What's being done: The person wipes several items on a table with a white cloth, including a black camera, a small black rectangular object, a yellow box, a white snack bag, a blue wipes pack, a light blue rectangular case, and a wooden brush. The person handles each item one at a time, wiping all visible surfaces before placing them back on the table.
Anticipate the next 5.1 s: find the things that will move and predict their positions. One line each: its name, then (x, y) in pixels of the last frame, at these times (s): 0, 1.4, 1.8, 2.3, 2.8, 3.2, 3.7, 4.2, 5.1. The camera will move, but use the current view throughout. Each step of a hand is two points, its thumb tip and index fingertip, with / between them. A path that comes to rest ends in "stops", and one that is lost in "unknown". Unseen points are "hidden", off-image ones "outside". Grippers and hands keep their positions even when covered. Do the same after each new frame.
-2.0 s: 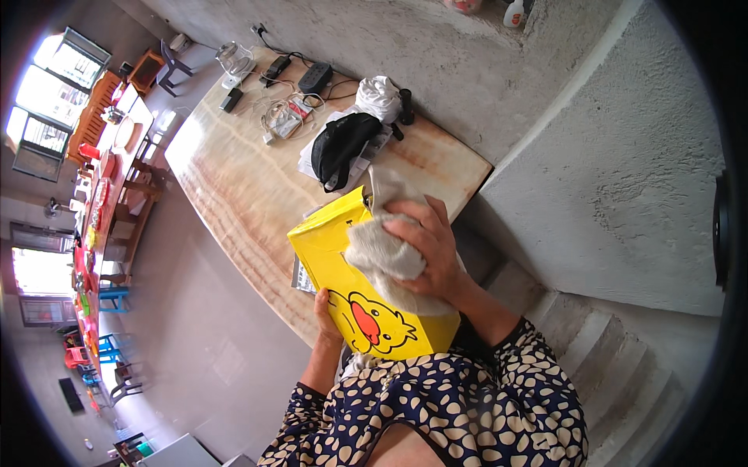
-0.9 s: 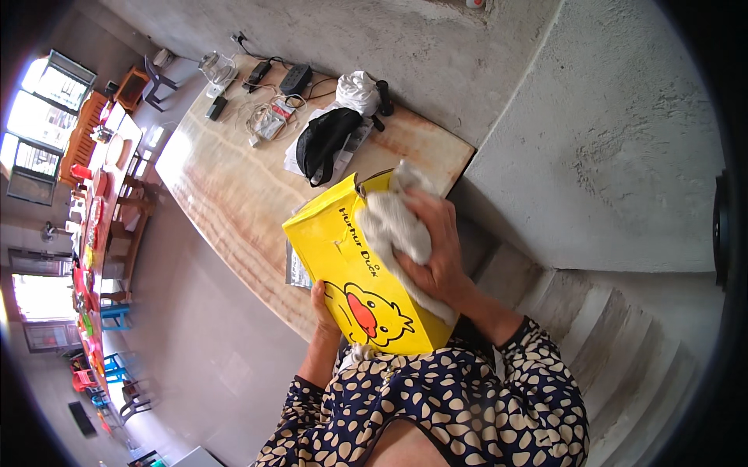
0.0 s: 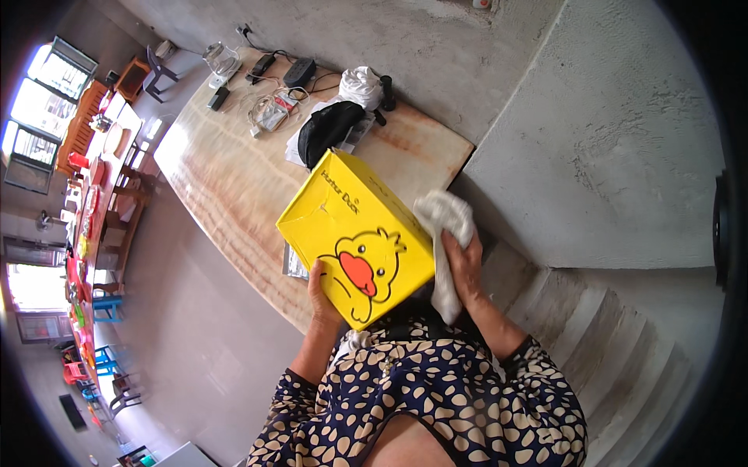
yellow duck box: (355, 237) (333, 186) (348, 195) (357, 203) (375, 218) (379, 226) (374, 253) (392, 265) (429, 244)
white wiping cloth: (444, 231) (384, 183) (397, 199) (391, 229) (399, 186) (375, 179) (373, 203) (403, 207) (425, 218)
left hand: (318, 260)/(340, 247) (313, 220)/(342, 203) (327, 219)/(356, 205) (339, 225)/(362, 220) (372, 231)/(358, 230) (380, 237)/(350, 227) (393, 262)/(347, 232) (395, 292)/(355, 248) (428, 271)/(432, 232)
right hand: (446, 232)/(449, 210) (379, 215)/(394, 179) (399, 224)/(404, 192) (394, 247)/(380, 228) (399, 199)/(395, 164) (385, 187)/(382, 157) (378, 211)/(365, 198) (408, 208)/(408, 180) (425, 224)/(416, 209)

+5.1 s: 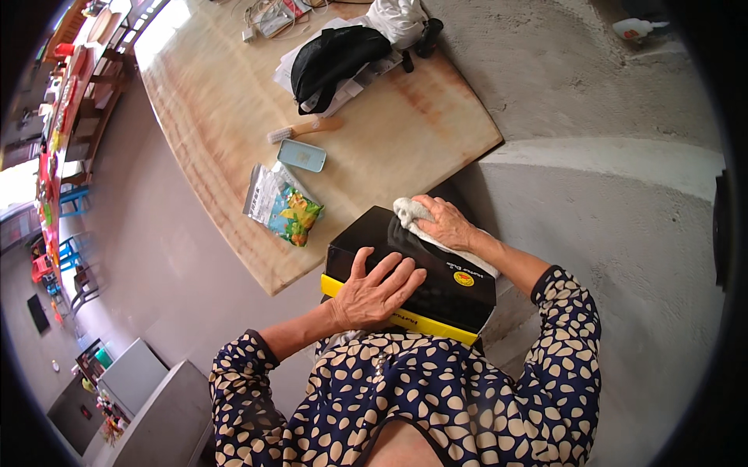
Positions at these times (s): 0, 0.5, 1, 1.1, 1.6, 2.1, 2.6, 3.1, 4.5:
yellow duck box: (409, 278) (409, 291) (399, 301) (399, 305) (381, 307) (406, 174) (449, 114) (458, 105) (458, 106)
white wiping cloth: (416, 219) (368, 221) (399, 246) (410, 252) (477, 298) (450, 254) (474, 233) (482, 227) (387, 266)
left hand: (397, 302)/(417, 270) (407, 299)/(429, 276) (386, 303)/(406, 282) (384, 304)/(405, 285) (370, 312)/(378, 272) (388, 189)/(374, 178) (439, 132)/(423, 132) (449, 119)/(438, 122) (286, 222)/(286, 222)
right hand: (413, 228)/(409, 204) (359, 232)/(348, 205) (398, 271)/(381, 239) (409, 282)/(394, 247) (480, 316)/(486, 283) (451, 250)/(453, 233) (474, 230)/(474, 217) (483, 225)/(482, 212) (385, 257)/(388, 243)

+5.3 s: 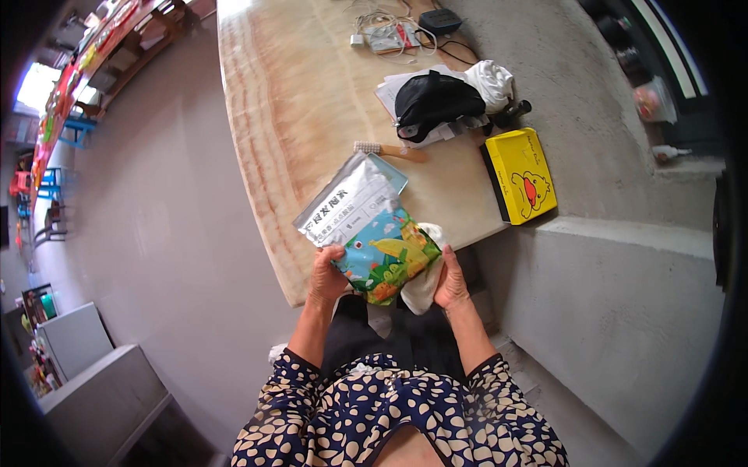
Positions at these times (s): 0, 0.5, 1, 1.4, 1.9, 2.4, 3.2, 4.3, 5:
white wiping cloth: (425, 271) (417, 319) (412, 345) (444, 291) (392, 350) (473, 254) (396, 255) (415, 283) (407, 285)
white printed snack bag: (368, 231) (366, 263) (392, 296) hidden hidden hidden hidden (389, 316) (379, 303)
left hand: (336, 249)/(338, 246) (363, 247)/(404, 237) (392, 282)/(427, 278) unknown
right hand: (444, 247)/(425, 237) (437, 291)/(413, 269) (396, 386)/(388, 364) (431, 312)/(449, 287) (387, 362)/(379, 348) (456, 271)/(478, 243) (388, 275)/(397, 245) (403, 282)/(425, 254) (405, 304)/(418, 277)

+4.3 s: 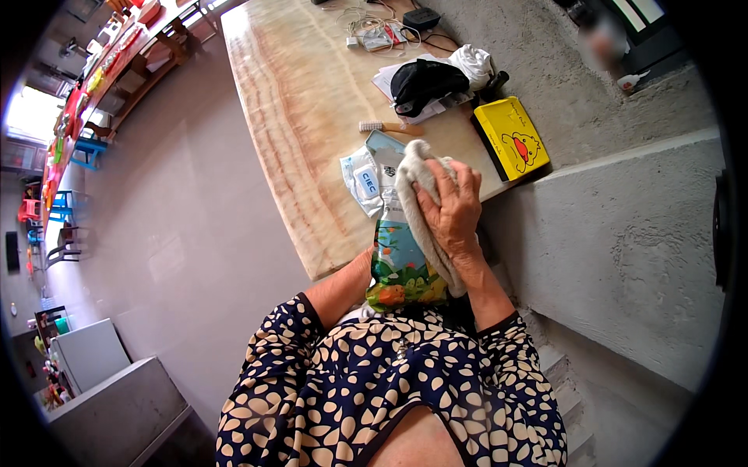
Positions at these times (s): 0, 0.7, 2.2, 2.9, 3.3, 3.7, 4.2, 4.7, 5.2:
white wiping cloth: (421, 196) (414, 199) (434, 224) (439, 224) (476, 226) (476, 189) (418, 274) (401, 171) (344, 299)
white printed snack bag: (403, 239) (391, 233) (375, 200) (379, 210) (408, 235) (419, 189) (378, 220) (378, 239) (396, 220)
left hand: (416, 227)/(425, 207) (404, 233)/(402, 210) (378, 193)/(400, 189) (374, 199)/(397, 196) (385, 215)/(406, 209) (352, 184)/(370, 192) (378, 193)/(403, 195) (378, 188)/(408, 185) (397, 179)/(431, 174)
right hand: (410, 198)/(424, 167) (416, 224)/(422, 186) (434, 223)/(449, 200) (444, 224)/(456, 198) (469, 184)/(456, 176) (469, 208)/(479, 173) (425, 284)/(416, 248) (395, 202)/(403, 159) (347, 304)/(325, 280)

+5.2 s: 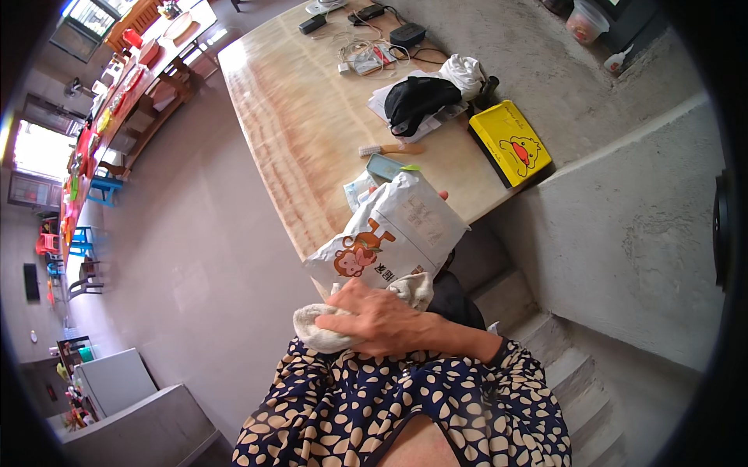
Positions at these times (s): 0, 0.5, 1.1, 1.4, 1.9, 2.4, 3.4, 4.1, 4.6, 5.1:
white wiping cloth: (345, 320) (425, 180) (433, 190) (443, 175) (476, 235) (435, 232) (418, 193) (346, 272) (425, 191) (362, 257)
white printed snack bag: (388, 243) (386, 259) (388, 260) (387, 251) (385, 249) (382, 239) (385, 259) (389, 234) (360, 239) (349, 233)
left hand: (385, 204)/(419, 196) (386, 203)/(420, 193) (389, 200)/(424, 190) (383, 206)/(418, 197) (384, 201)/(419, 191) (371, 201)/(407, 189) (378, 207)/(411, 195) (351, 227)/(382, 213) (352, 205)/(384, 190) (335, 210)/(367, 193)
right hand: (349, 324)/(325, 303) (425, 193)/(422, 158) (430, 209)/(433, 172) (441, 182)/(449, 164) (476, 234)/(481, 217) (427, 258)/(439, 226) (422, 218)/(420, 180) (365, 289)/(339, 271) (427, 213)/(430, 174) (381, 285)/(355, 253)

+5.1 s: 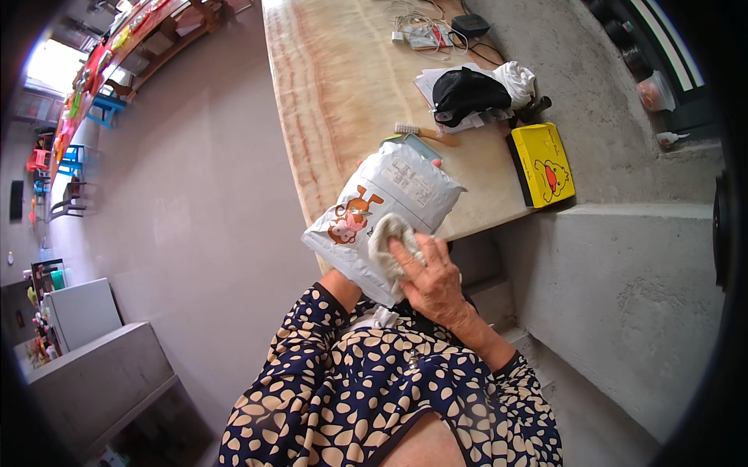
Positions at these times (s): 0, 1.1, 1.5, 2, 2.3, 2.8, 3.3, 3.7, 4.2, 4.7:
white wiping cloth: (394, 248) (438, 196) (437, 202) (353, 276) (427, 212) (474, 239) (454, 196) (398, 271) (449, 235) (434, 224)
white printed snack bag: (382, 216) (388, 248) (401, 248) (409, 238) (383, 247) (389, 245) (396, 237) (409, 226) (405, 231) (401, 241)
left hand: (374, 189)/(409, 178) (402, 188)/(442, 179) (378, 224)/(414, 215) (377, 225)/(412, 216) (378, 218)/(414, 210) (396, 197)/(432, 190) (405, 190)/(440, 184) (409, 172)/(452, 172) (420, 181)/(454, 181) (424, 186)/(456, 186)
right hand: (404, 279)/(391, 243) (440, 222)/(441, 187) (433, 231)/(437, 196) (366, 298)/(346, 273) (436, 240)/(437, 204) (478, 244)/(480, 222) (451, 225)/(463, 192) (407, 294)/(408, 261) (447, 260)/(461, 224) (445, 248)/(439, 214)

